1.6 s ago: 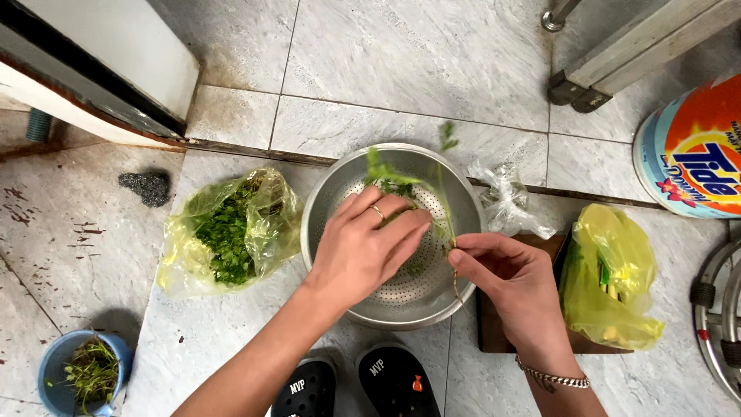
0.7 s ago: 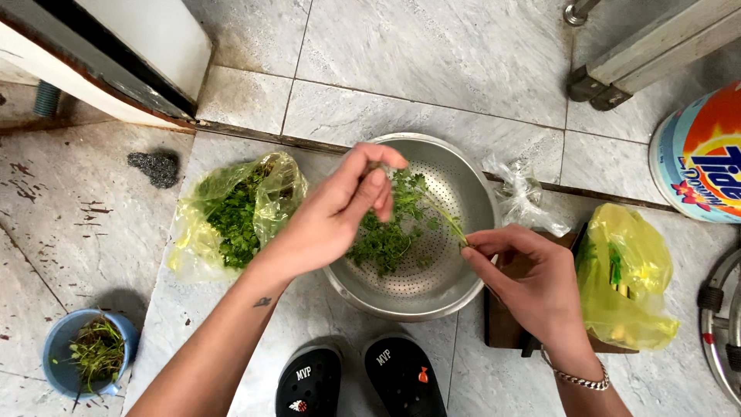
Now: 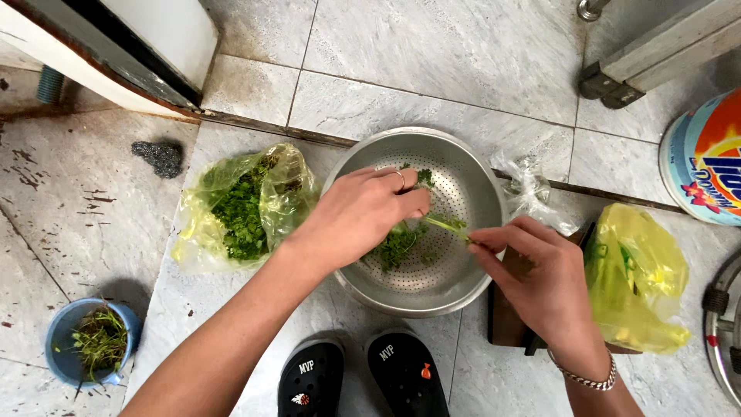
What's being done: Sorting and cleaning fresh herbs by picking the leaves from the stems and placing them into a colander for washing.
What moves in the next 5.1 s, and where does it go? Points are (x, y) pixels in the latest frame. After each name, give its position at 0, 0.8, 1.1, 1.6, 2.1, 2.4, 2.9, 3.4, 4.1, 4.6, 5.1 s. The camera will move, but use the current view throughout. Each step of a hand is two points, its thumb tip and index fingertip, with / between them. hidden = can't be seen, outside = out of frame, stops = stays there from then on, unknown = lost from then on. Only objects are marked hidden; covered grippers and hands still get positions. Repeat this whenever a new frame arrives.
long-stemmed cilantro sprig: (445, 226) (447, 199) (451, 193) (450, 206) (449, 210) (452, 206) (445, 212) (506, 216) (374, 194) (59, 316) hidden
yellow-green plastic bag of herbs: (244, 208) (244, 208) (244, 208) (244, 208) (244, 208) (244, 208) (244, 208) (244, 208) (244, 208) (259, 186) (241, 201)
left hand: (400, 205)/(415, 210) (368, 148)/(382, 141) (326, 124)/(349, 134) (422, 200)/(427, 192) (416, 197)/(425, 192) (419, 190)/(426, 185) (416, 200)/(417, 193) (393, 194)/(407, 192) (314, 209)/(341, 208) (268, 208)/(279, 213) (256, 233)/(269, 223)
right hand: (473, 248)/(469, 240) (477, 244)/(479, 232) (484, 242)/(488, 229) (472, 246)/(474, 234) (471, 245)/(469, 234) (473, 238)/(473, 227) (465, 240)/(463, 229) (516, 228)/(511, 222) (390, 222)/(389, 207) (84, 311)/(73, 308) (206, 220)/(221, 228)

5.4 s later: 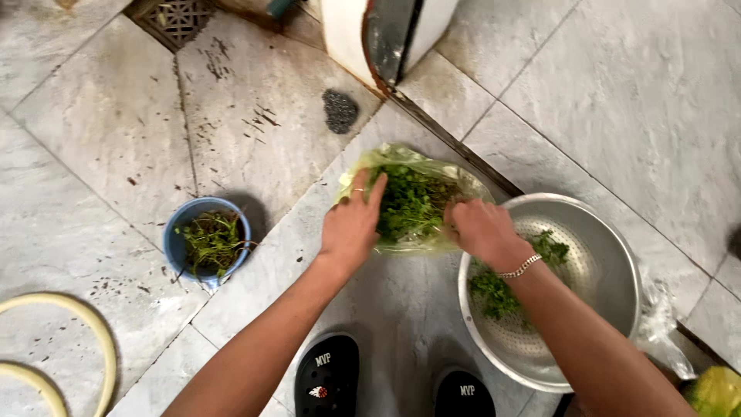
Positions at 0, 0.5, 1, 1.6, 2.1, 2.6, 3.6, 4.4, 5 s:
short cilantro sprig: hidden hidden hidden (421, 233) (486, 221) (576, 254) (626, 305) (653, 328) (599, 318)
left hand: (371, 238)/(382, 177) (375, 255)/(387, 180) (372, 249)/(387, 184) (389, 242)/(390, 206) (467, 233)/(472, 208) (562, 279)/(568, 271) (633, 309)/(634, 305) (667, 315)/(674, 308) (651, 292)/(665, 294)
right hand: (450, 230)/(466, 239) (427, 235)/(421, 232) (409, 231)/(412, 231) (427, 232)/(428, 228) (497, 223)/(495, 231) (571, 257)/(568, 254) (639, 319)/(639, 316) (659, 329)/(657, 328) (627, 325)/(619, 320)

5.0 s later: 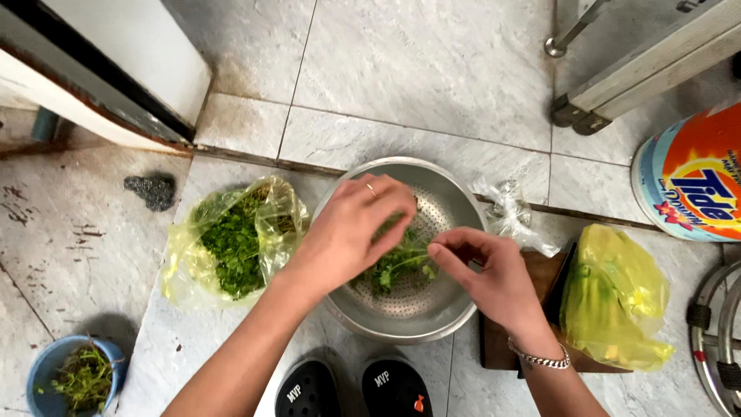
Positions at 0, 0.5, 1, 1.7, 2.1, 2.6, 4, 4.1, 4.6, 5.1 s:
short cilantro sprig: (411, 257) (419, 246) (420, 243) (420, 245) (413, 265) (417, 271) (434, 235) (435, 236) (468, 227) (408, 219)
left hand: (407, 220)/(415, 216) (415, 241)/(416, 235) (405, 239)/(408, 241) (373, 206)/(389, 209) (419, 252)/(428, 259) (420, 266)/(424, 271) (403, 235)/(408, 233) (401, 230)/(408, 229) (382, 208)/(383, 206) (343, 242)/(358, 243)
right hand: (432, 251)/(429, 249) (433, 241)/(431, 245) (435, 245)/(431, 247) (459, 243)/(448, 246) (450, 256)/(440, 260) (445, 258)/(438, 269) (467, 235)/(454, 246) (461, 239)/(449, 248) (486, 229)/(468, 237) (419, 226)/(410, 234)

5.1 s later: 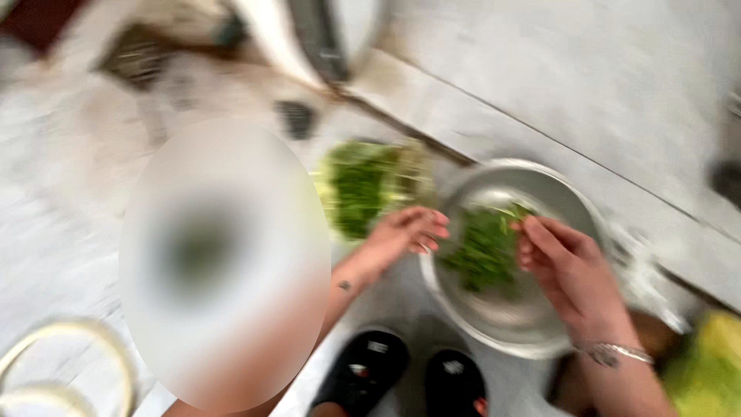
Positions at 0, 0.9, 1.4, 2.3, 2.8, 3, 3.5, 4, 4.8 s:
branched cilantro sprig: hidden hidden hidden (356, 193) (381, 168) (386, 187) (414, 202) (419, 206) (421, 197)
yellow-green plastic bag of herbs: (370, 188) (315, 181) (337, 176) (331, 178) (340, 169) stops
left hand: (434, 216)/(445, 222) (337, 217)/(343, 221) (319, 216)/(320, 177) (311, 210)/(319, 178) (322, 195)/(322, 170) (310, 149)/(313, 146) (406, 191)/(394, 190) (410, 195)/(407, 196) (389, 192)/(393, 184)
right hand: (529, 224)/(512, 230) (298, 189)/(302, 197) (384, 202)/(388, 193) (379, 201)/(379, 198) (415, 177)/(420, 176) (430, 196)/(429, 189) (440, 213)/(439, 207) (443, 214)/(441, 209) (458, 211)/(458, 209)

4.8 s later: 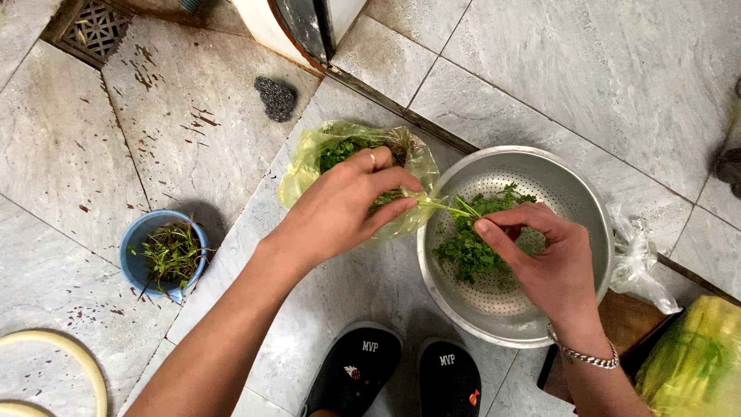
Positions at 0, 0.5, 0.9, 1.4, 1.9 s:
left hand: (412, 202)/(415, 193) (410, 203)/(411, 204) (409, 186)/(410, 184) (357, 141)/(373, 145) (435, 218)/(432, 199)
right hand: (484, 223)/(484, 221) (475, 229)/(474, 228) (465, 225)/(463, 228) (468, 225)/(468, 230) (465, 219)/(466, 227)

